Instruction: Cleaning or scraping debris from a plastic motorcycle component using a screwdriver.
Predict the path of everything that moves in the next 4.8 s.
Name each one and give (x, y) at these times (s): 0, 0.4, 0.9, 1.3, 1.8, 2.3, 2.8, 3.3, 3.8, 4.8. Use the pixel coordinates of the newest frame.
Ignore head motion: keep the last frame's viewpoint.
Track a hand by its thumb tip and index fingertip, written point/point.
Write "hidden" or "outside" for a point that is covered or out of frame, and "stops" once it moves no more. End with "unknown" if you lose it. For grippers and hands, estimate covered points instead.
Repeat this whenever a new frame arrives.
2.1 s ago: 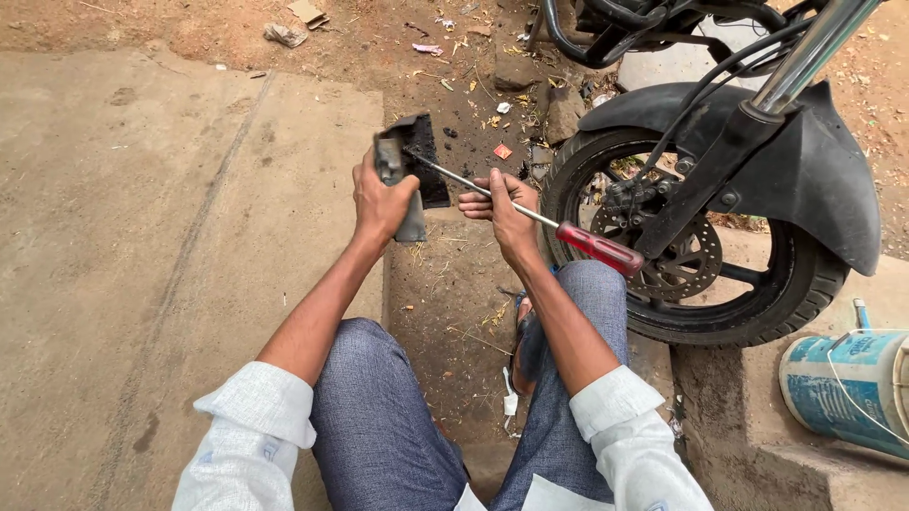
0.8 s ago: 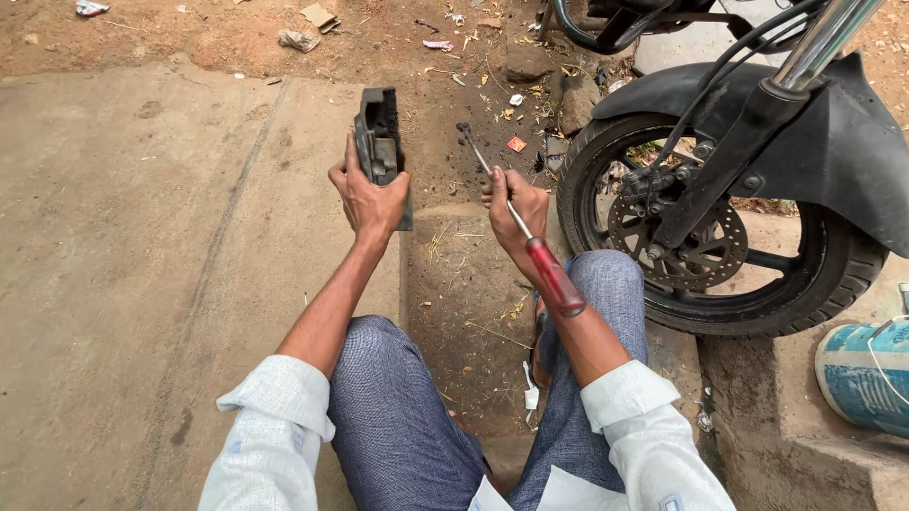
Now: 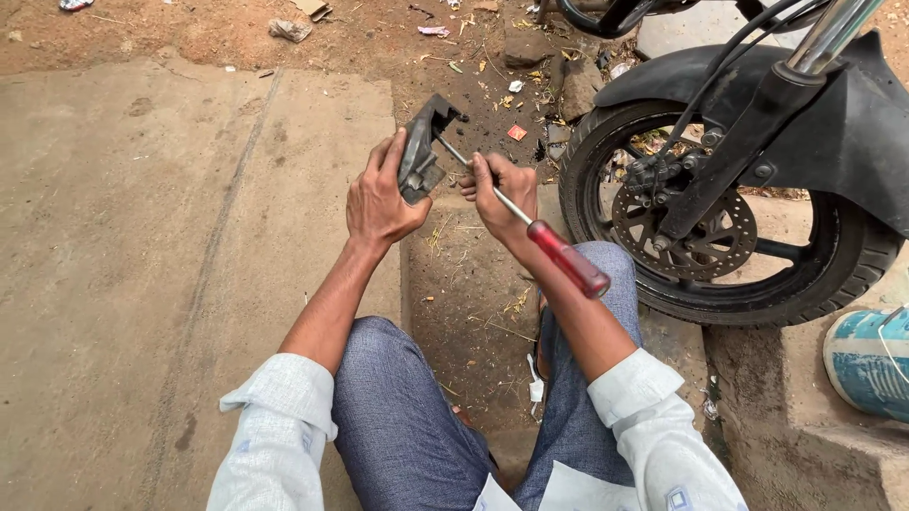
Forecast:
black plastic motorcycle cover: (423, 145) (419, 138) (426, 150) (407, 134) (404, 136) (390, 130) (398, 132) (413, 163) (414, 175) (423, 172)
long red-handled screwdriver: (517, 210) (527, 196) (538, 217) (536, 219) (515, 223) (511, 236) (517, 234) (540, 207) (557, 216) (577, 234)
left hand: (419, 195)/(392, 128) (414, 184)/(383, 120) (422, 193)/(401, 130) (404, 179)/(373, 126) (400, 176)/(369, 124) (388, 172)/(351, 123) (399, 174)/(364, 122) (391, 172)/(382, 148) (392, 180)/(392, 169) (402, 185)/(397, 157)
right hand: (476, 157)/(469, 165) (486, 156)/(480, 177) (498, 168)/(493, 172) (492, 184)/(484, 193) (487, 182)/(481, 182) (479, 196)/(477, 205) (475, 197)/(475, 206) (505, 182)/(506, 183) (516, 198)/(517, 197) (537, 210)/(530, 219)

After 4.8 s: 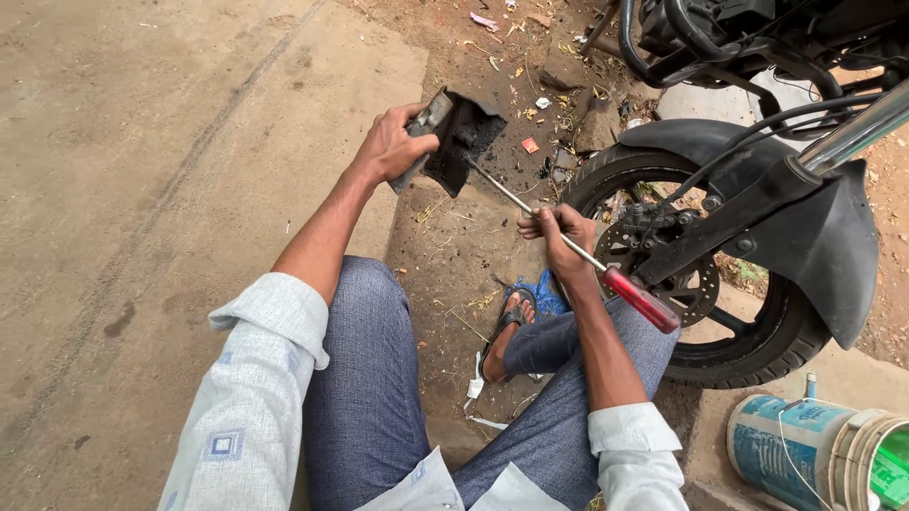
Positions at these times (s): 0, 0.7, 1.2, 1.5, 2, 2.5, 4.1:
black plastic motorcycle cover: (449, 138) (450, 105) (444, 107) (429, 77) (442, 90) (470, 96) (437, 113)
long red-handled screwdriver: (571, 243) (539, 238) (494, 227) (495, 237) (513, 232) (504, 230) (545, 216)
left hand: (427, 141)/(428, 115) (424, 122)/(427, 109) (416, 105)/(418, 112) (407, 101)/(406, 97) (419, 120)/(415, 99) (443, 139)/(442, 66) (430, 127)/(418, 94)
right hand: (542, 209)/(533, 216) (522, 196)/(510, 199) (480, 191)/(474, 184) (484, 195)/(477, 192) (494, 185)/(476, 186) (486, 172)/(480, 184) (520, 168)/(508, 170)

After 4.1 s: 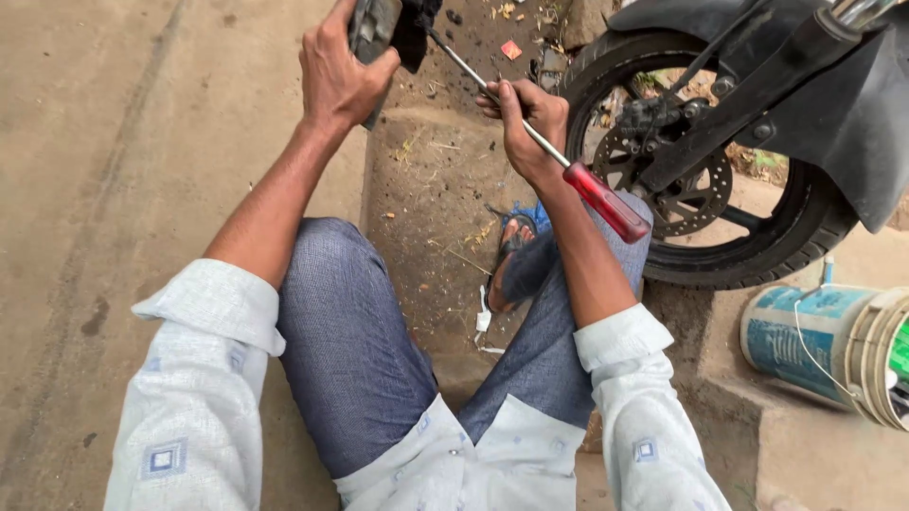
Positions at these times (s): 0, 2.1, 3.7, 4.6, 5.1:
black plastic motorcycle cover: (393, 28) (399, 87) hidden hidden (451, 97)
long red-handled screwdriver: (537, 138) (503, 164) hidden hidden (427, 137)
left hand: (388, 48)/(366, 6) (400, 45)/(390, 54) unknown
right hand: (501, 83)/(489, 88) (480, 159)/(491, 159) (521, 255)/(540, 222) (527, 224)/(523, 198) (525, 257)/(535, 221)

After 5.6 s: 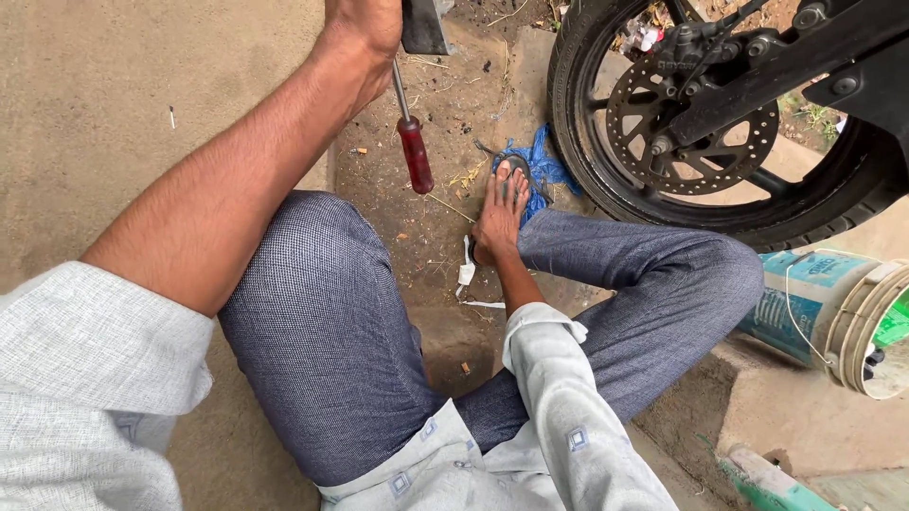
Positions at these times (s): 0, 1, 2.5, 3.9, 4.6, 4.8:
long red-handled screwdriver: (398, 65) (390, 12) (479, 64) (457, 35) (618, 55) (607, 42)
right hand: (478, 229)/(487, 179) (475, 216)/(495, 182) (462, 145)/(517, 93) (448, 45)/(453, 16) (629, 51)/(617, 21) (613, 27)/outside

